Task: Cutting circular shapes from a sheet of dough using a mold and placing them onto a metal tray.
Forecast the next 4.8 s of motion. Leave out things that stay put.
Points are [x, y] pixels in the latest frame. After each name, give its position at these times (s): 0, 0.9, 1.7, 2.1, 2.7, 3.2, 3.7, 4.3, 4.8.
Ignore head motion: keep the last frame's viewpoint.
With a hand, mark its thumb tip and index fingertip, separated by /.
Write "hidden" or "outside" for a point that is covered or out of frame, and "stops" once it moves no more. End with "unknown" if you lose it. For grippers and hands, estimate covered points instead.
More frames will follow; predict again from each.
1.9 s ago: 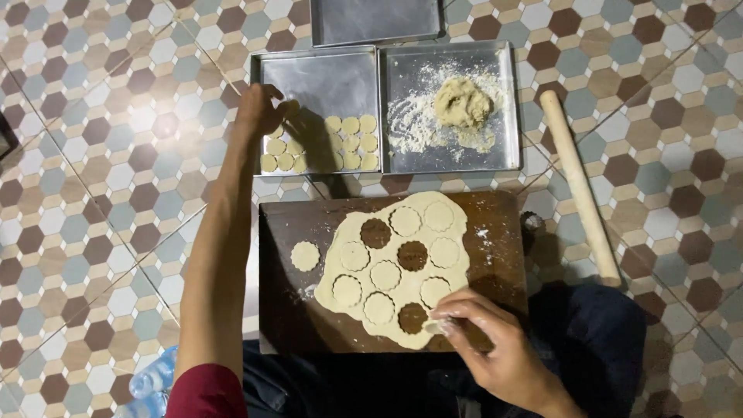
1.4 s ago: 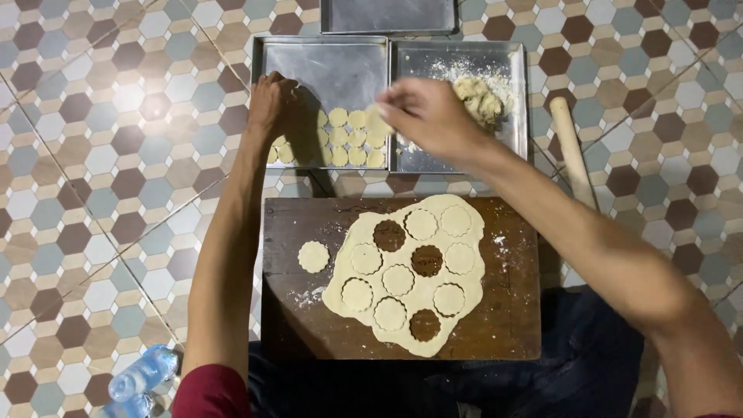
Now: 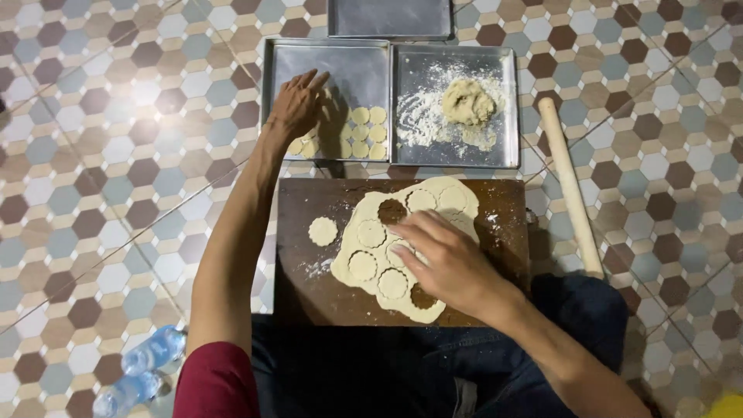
scalloped dough round: [323, 231] [331, 130] [338, 95] stops
scalloped dough round: [362, 266] [362, 266] [362, 266] [362, 266] [362, 266] [365, 263] [357, 106] [345, 93] [353, 91]
left hand: [320, 98]/[327, 75] [275, 133]/[273, 135] [294, 151]/[287, 146] [293, 150]/[286, 146] [283, 153]/[274, 145] [284, 155]/[276, 149] [281, 156]/[272, 151] [276, 158]/[269, 154] [279, 162]/[273, 158]
right hand: [398, 246]/[390, 233] [330, 132]/[329, 121] [368, 126]/[367, 122] [372, 268]/[373, 245] [377, 257]/[380, 260] [382, 263]/[380, 262] [353, 107]/[354, 113] [379, 115]/[379, 116] [358, 94]/[351, 81]

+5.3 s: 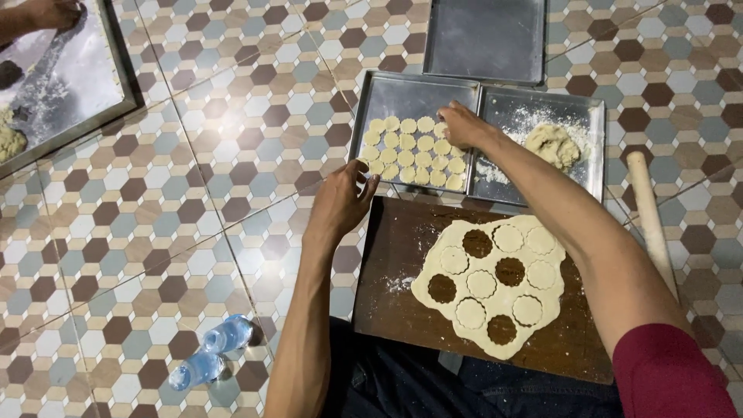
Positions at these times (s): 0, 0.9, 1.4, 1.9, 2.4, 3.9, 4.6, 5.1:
scalloped dough round: [470, 313] [470, 313] [470, 313] [470, 313] [474, 319] [452, 130] [464, 137] [464, 137]
left hand: [373, 180]/[365, 174] [384, 182]/[374, 174] [389, 189]/[379, 180] [391, 191]/[381, 182] [390, 187]/[379, 182] [382, 187]/[373, 181] [382, 187]/[372, 179] [435, 216]/[429, 212]
right hand: [445, 130]/[440, 118] [489, 266]/[480, 258] [475, 327]/[477, 306] [478, 329]/[475, 310] [488, 325]/[481, 313] [464, 146]/[442, 132] [476, 168]/[467, 159] [457, 271]/[457, 247]

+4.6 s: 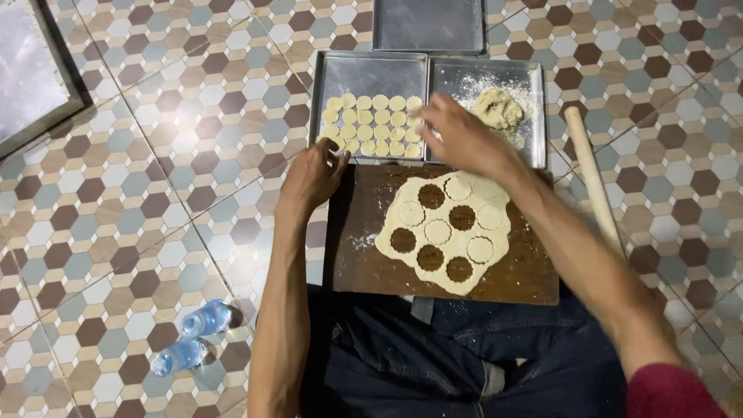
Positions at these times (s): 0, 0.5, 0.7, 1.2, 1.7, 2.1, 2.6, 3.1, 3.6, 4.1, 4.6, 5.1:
scalloped dough round: [411, 214] hidden hidden hidden [422, 202] [424, 69] [412, 85] stops
scalloped dough round: [437, 231] [437, 231] [437, 231] [437, 231] [437, 231] [437, 231] [437, 231] [437, 231] [437, 231] [446, 234] [448, 211] [413, 74]
left hand: [344, 158]/[334, 153] [393, 177]/[388, 175] [387, 199]/[388, 189] [411, 199]/[401, 175] [406, 188]/[400, 186] [412, 187]/[398, 187] [416, 197]/[402, 186] [426, 225]/[408, 197] [423, 241]/[419, 230] [427, 243]/[424, 229] [418, 228]/[414, 218] [387, 185]/[371, 186]
right hand: [425, 130]/[418, 124] [418, 227]/[416, 206] [420, 230]/[421, 212] [425, 224]/[421, 207] [431, 205]/[437, 210] [430, 95]/[451, 102] [471, 147]/[471, 135] [446, 251]/[445, 229] [445, 250]/[446, 229] [450, 247]/[447, 233] [455, 206]/[453, 197] [436, 80]/[446, 76]

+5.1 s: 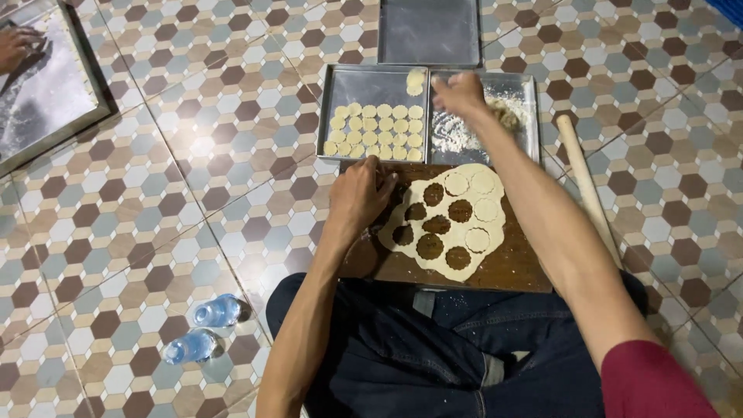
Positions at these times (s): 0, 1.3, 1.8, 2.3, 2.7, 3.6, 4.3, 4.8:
scalloped dough round: [414, 89] [414, 89] [414, 89] [414, 89] [414, 89] [394, 80] [395, 92] [391, 90]
scalloped dough round: [416, 78] [419, 89] [416, 89] [414, 89] [418, 97] hidden hidden [408, 88]
scalloped dough round: [456, 185] [459, 182] [410, 87] hidden hidden hidden hidden hidden
left hand: [391, 177]/[376, 178] [428, 187]/[431, 176] [404, 175]/[393, 161] [406, 171]/[397, 155] [409, 173]/[398, 159] [407, 171]/[396, 159] [408, 171]/[398, 157] [410, 171]/[402, 159]
right hand: [437, 84]/[446, 81] [462, 188]/[463, 169] [417, 92]/[416, 88] [436, 100]/[412, 86] [429, 100]/[426, 97] [404, 91]/[403, 88] [403, 103]/[398, 95] [413, 93]/[405, 78]

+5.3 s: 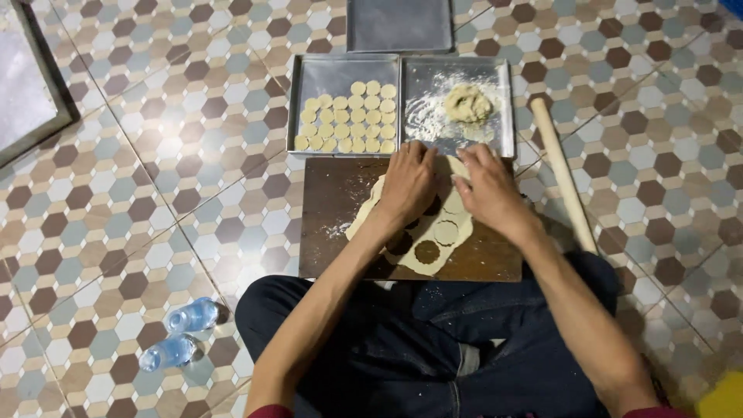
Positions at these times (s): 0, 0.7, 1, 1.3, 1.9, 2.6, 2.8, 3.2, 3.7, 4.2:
scalloped dough round: [452, 170] [452, 170] [457, 169] [453, 165] [399, 72] [384, 89] stops
scalloped dough round: [452, 198] [452, 198] [452, 198] [452, 198] [452, 198] [452, 198] [452, 198] [452, 196] [452, 193] [438, 143]
left hand: [435, 174]/[433, 151] [441, 163]/[440, 153] [442, 162]/[444, 155] [441, 159]/[443, 153] [439, 163]/[431, 149] [442, 168]/[436, 157] [445, 172]/[441, 160] [441, 187]/[435, 173] [449, 178]/[445, 182] [449, 176]/[442, 179]
right hand: [458, 177]/[456, 154] [457, 172]/[460, 162] [458, 169]/[459, 156] [455, 176]/[460, 160] [402, 76]/[399, 63] [416, 89]/[415, 85] [470, 142]/[474, 139] [454, 204]/[458, 186] [452, 197]/[455, 186] [438, 148]/[448, 138]

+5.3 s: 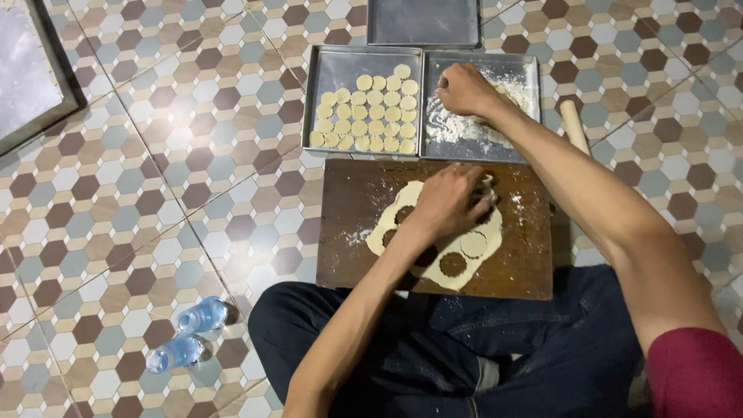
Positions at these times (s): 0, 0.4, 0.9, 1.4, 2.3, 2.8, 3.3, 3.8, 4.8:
rolled dough sheet: [440, 232] [440, 232] [440, 232] [440, 232] [440, 232] [440, 232] [446, 212] [459, 213] [444, 222]
scalloped dough round: [365, 82] [365, 82] [365, 82] [354, 71] stops
scalloped dough round: [378, 82] [378, 82] [378, 82] [370, 76] [369, 69] [374, 81] stops
scalloped dough round: [472, 244] [472, 244] [472, 244] [472, 244] [472, 244] [472, 244] hidden hidden [447, 140]
left hand: [493, 195]/[485, 181] [497, 189]/[487, 179] [501, 195]/[490, 178] [499, 194]/[487, 185] [508, 191]/[494, 185] [485, 187]/[483, 165] [483, 223]/[484, 203] [492, 216]/[495, 212] [495, 213]/[489, 202]
right hand: [447, 96]/[443, 99] [428, 67]/[410, 63] [415, 68]/[412, 69] [379, 69]/[373, 72] [392, 71]/[359, 47] [508, 182]/[506, 172] [493, 252]/[499, 234] [495, 240]/[505, 226] [454, 135]/[459, 125]

